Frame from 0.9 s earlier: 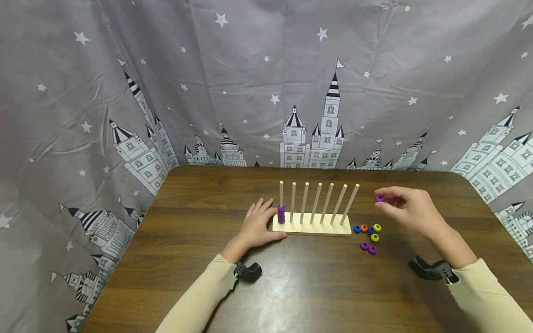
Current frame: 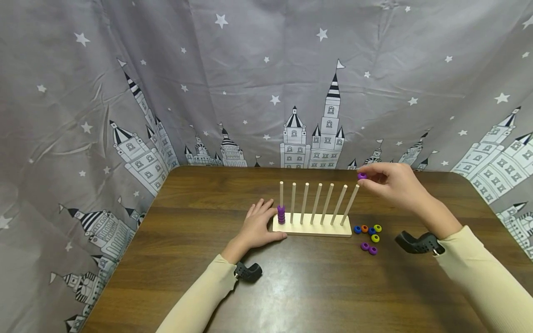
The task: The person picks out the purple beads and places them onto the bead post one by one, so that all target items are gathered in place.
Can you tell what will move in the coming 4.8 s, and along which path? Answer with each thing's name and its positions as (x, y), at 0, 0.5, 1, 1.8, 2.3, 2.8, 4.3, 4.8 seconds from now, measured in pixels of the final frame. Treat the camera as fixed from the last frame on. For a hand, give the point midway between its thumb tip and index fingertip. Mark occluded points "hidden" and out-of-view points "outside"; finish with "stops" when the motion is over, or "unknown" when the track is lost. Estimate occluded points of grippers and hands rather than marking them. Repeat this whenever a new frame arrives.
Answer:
purple bead: (362, 176) (339, 170) (309, 172) (283, 179) (282, 181) (281, 185) (282, 205) (282, 205)
right hand: (348, 178) (326, 173) (295, 174) (270, 181) (269, 184) (269, 187) (273, 182) (304, 173)

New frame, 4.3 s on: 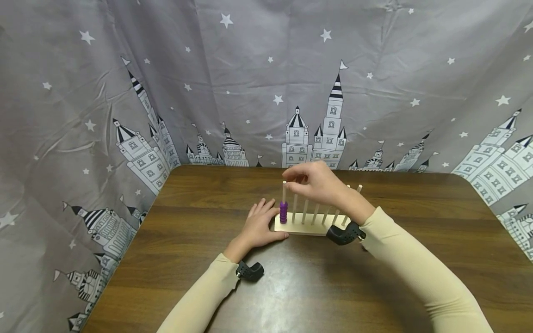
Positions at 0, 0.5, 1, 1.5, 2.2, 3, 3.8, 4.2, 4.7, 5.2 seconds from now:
right hand: (276, 182) (306, 173) (336, 176) (353, 184) (368, 216) (368, 239) (361, 249) stops

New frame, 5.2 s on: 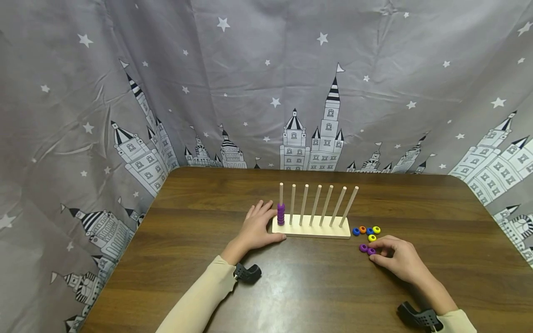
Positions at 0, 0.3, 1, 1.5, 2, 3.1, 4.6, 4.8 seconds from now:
purple bead: (371, 252) (371, 251) (372, 249) (376, 238) (377, 212) (351, 173) (282, 176) (281, 177)
right hand: (358, 251) (358, 251) (359, 249) (363, 239) (364, 213) (339, 176) (271, 179) (270, 181)

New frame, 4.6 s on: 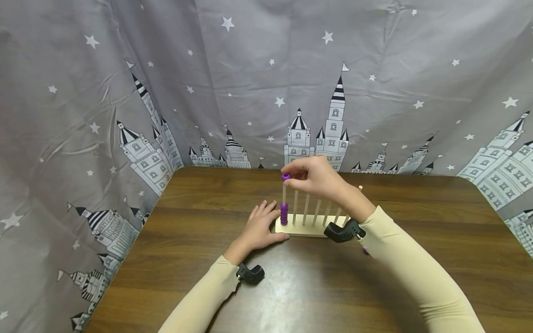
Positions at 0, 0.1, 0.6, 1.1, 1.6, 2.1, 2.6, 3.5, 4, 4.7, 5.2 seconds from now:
purple bead: (286, 177) (285, 178) (285, 184) (285, 187) (284, 189) (285, 203) stops
right hand: (275, 179) (274, 181) (273, 186) (273, 190) (274, 191) (275, 190) (274, 190) (291, 174) (353, 177) (374, 227) (367, 237)

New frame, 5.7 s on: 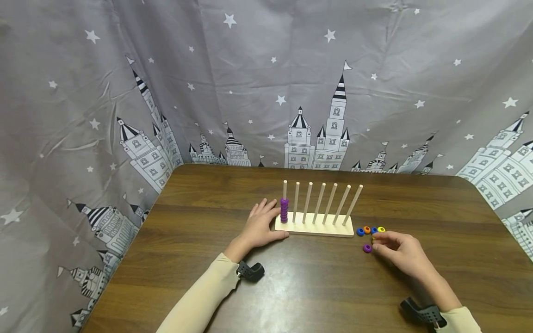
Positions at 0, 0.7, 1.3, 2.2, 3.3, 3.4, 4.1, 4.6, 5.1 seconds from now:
purple bead: (367, 248) (367, 248) (366, 247) (371, 243) (378, 209) (377, 205) (378, 186) (365, 175) (345, 173)
right hand: (362, 242) (356, 246) (355, 247) (358, 244) (365, 211) (364, 207) (365, 189) (351, 178) (333, 176)

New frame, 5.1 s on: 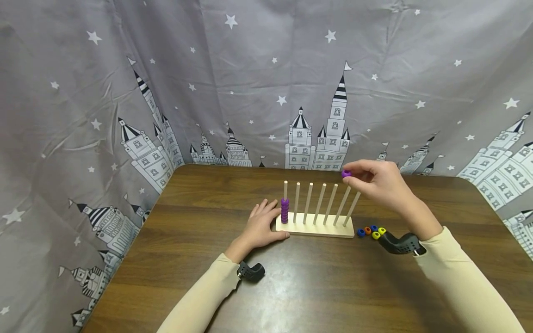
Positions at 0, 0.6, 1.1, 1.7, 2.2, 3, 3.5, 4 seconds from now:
purple bead: (346, 173) (324, 174) (305, 175) (287, 178) (286, 181) (286, 183) (285, 197) (285, 197)
right hand: (333, 176) (312, 176) (293, 177) (275, 180) stops

